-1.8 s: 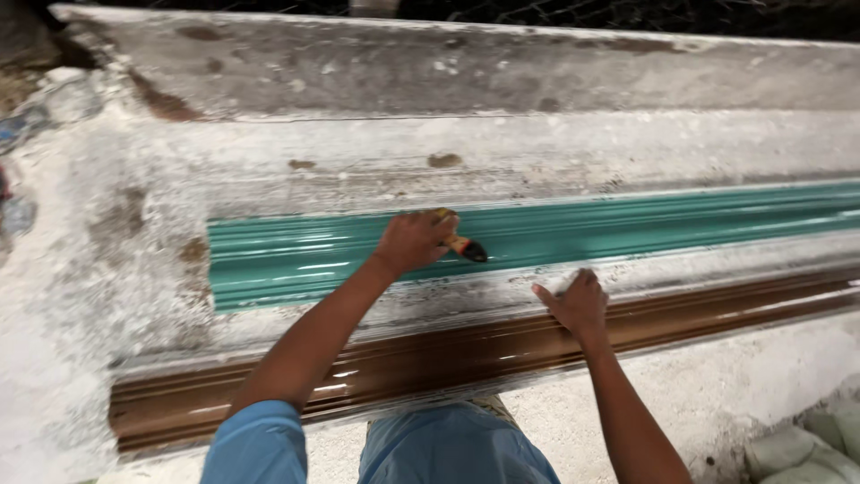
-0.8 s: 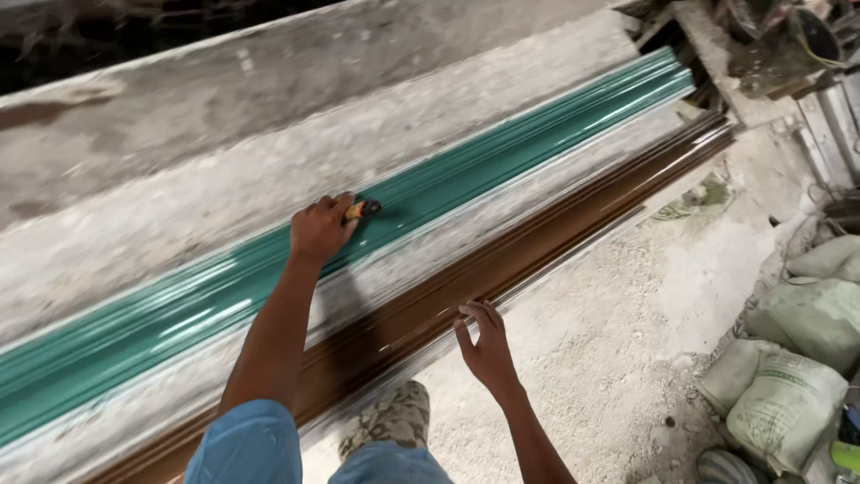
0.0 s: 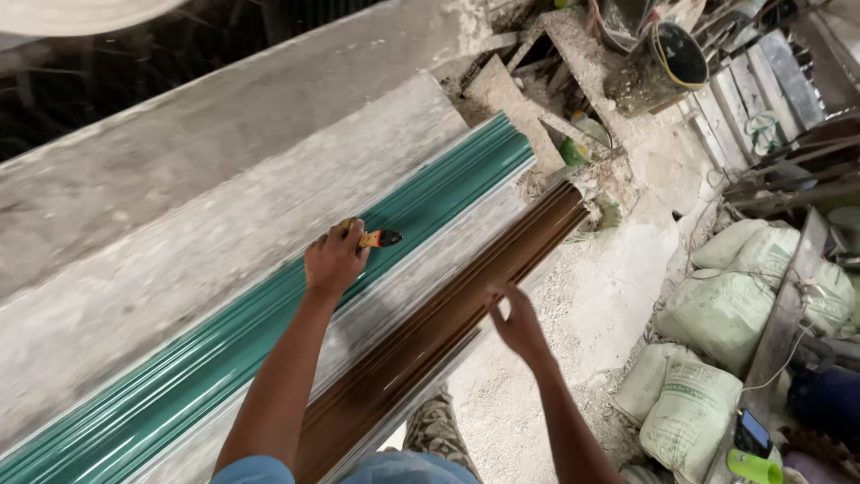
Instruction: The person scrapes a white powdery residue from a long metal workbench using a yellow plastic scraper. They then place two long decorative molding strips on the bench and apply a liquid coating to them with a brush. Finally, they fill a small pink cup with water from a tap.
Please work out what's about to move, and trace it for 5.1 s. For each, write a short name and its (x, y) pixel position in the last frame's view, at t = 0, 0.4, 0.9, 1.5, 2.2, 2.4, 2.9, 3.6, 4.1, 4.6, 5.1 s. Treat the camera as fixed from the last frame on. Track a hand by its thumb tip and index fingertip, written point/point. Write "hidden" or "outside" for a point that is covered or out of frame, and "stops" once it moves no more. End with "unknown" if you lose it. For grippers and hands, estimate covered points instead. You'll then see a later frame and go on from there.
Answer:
paintbrush with black-tipped handle: (363, 238) (451, 177) (525, 117) (487, 164) outside outside outside outside outside hidden hidden
left hand: (368, 246)/(362, 220) (433, 194)/(434, 171) (513, 132)/(506, 111) (479, 172)/(461, 163) outside outside outside outside outside outside outside
right hand: (486, 301)/(485, 290) (517, 217)/(514, 208) (524, 211)/(522, 214) (512, 199)/(510, 198) (347, 320)/(344, 306) (242, 448)/(236, 435) outside outside outside outside outside

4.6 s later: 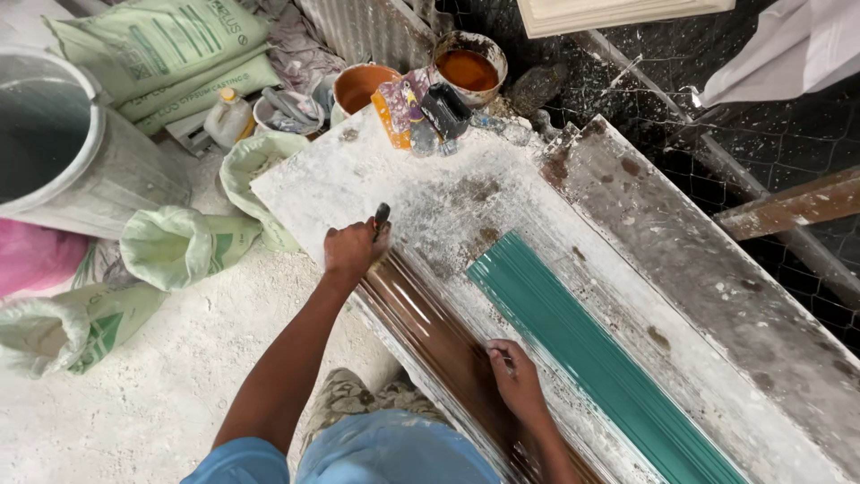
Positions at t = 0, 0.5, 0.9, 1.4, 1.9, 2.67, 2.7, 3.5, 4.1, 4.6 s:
paintbrush with black-tipped handle: (380, 229) (398, 253) (428, 147) (508, 85) stops
orange bucket: (363, 89) (363, 89) (363, 89) (363, 89) (374, 78) (382, 100) (383, 101) (271, 79) (314, 82) (302, 79)
left hand: (390, 224)/(368, 238) (406, 250)/(406, 258) (434, 159)/(437, 162) (512, 85)/(503, 89) (366, 80)/(363, 77) (370, 110)/(363, 115) (368, 111)/(363, 115) (263, 123)/(265, 122) (283, 123)/(286, 122) (270, 123)/(273, 121)
right hand: (493, 353)/(490, 346) (467, 323)/(469, 318) (443, 282)/(444, 281) (436, 251)/(442, 251) (372, 183)/(372, 169) (374, 207)/(381, 185) (375, 207)/(381, 185) (331, 166)/(343, 154) (338, 190)/(356, 173) (329, 182)/(354, 162)

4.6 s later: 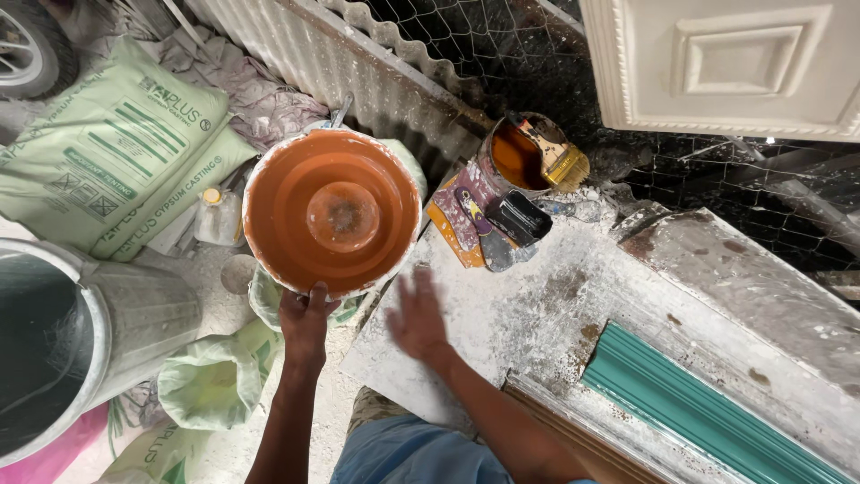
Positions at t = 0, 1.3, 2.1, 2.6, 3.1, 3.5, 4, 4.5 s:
orange bucket: (332, 212) (485, 326) (577, 372) (551, 418) outside outside outside outside
left hand: (320, 283)/(315, 271) (414, 284)/(411, 308) (479, 324)/(478, 288) (501, 343)/(501, 320) outside outside outside outside
right hand: (389, 309)/(405, 274) (540, 371)/(536, 358) (609, 436)/(610, 417) outside/(595, 483) outside outside outside outside

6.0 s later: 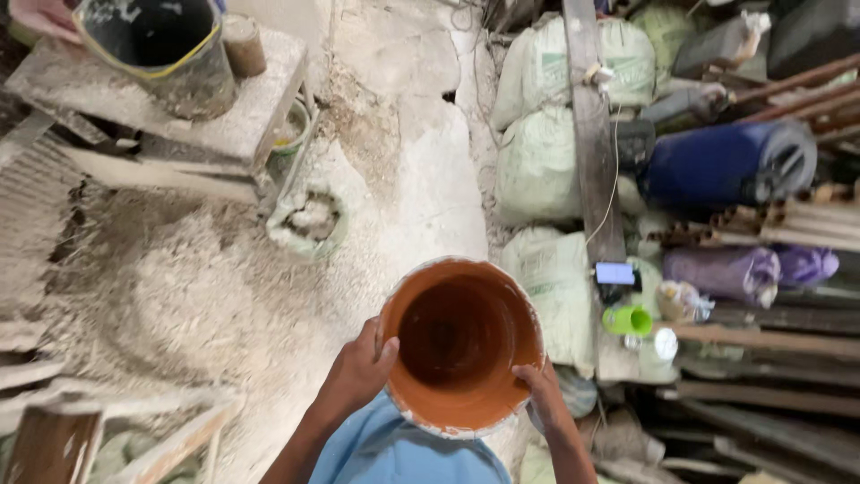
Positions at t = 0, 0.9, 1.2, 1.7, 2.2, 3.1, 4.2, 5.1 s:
orange bucket: (461, 347) outside outside outside outside outside outside outside
left hand: (394, 338)/(385, 324) outside outside outside outside outside outside/(377, 10) outside
right hand: (519, 369)/(519, 343) (575, 42)/(566, 47) outside outside outside outside outside outside

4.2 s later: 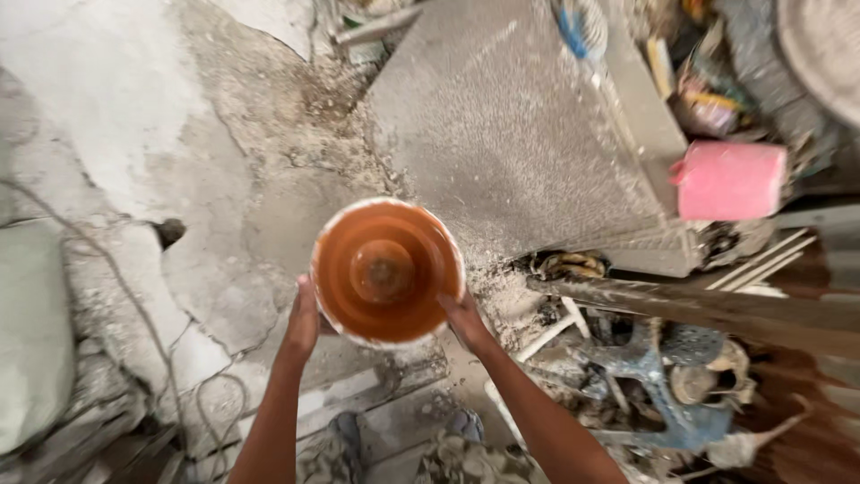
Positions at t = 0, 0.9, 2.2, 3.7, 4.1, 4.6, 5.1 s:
pink plastic dipper cup: (730, 181) (730, 181) (541, 337) (552, 337) stops
left hand: (310, 270)/(333, 264) (586, 215)/(615, 199) (514, 360)/(499, 360) (520, 357)/(505, 360) stops
right hand: (437, 289)/(439, 275) (590, 373)/(597, 350) (585, 357)/(592, 350) (599, 371)/(593, 350) stops

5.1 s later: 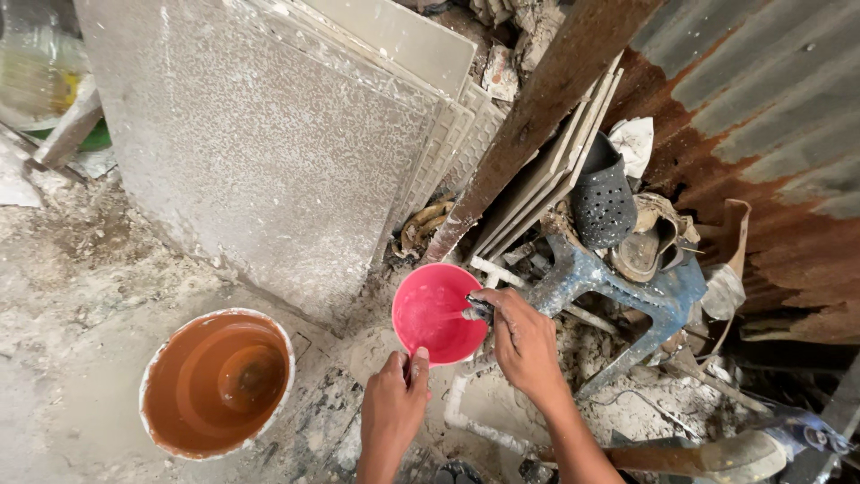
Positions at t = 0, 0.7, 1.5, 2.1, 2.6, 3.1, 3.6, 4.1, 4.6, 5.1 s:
left hand: (425, 352)/(417, 379) (404, 348)/(396, 368) (416, 355)/(413, 374) (408, 362)/(409, 384) (410, 363)/(412, 381) (421, 365)/(424, 384) (421, 361)/(425, 384) stops

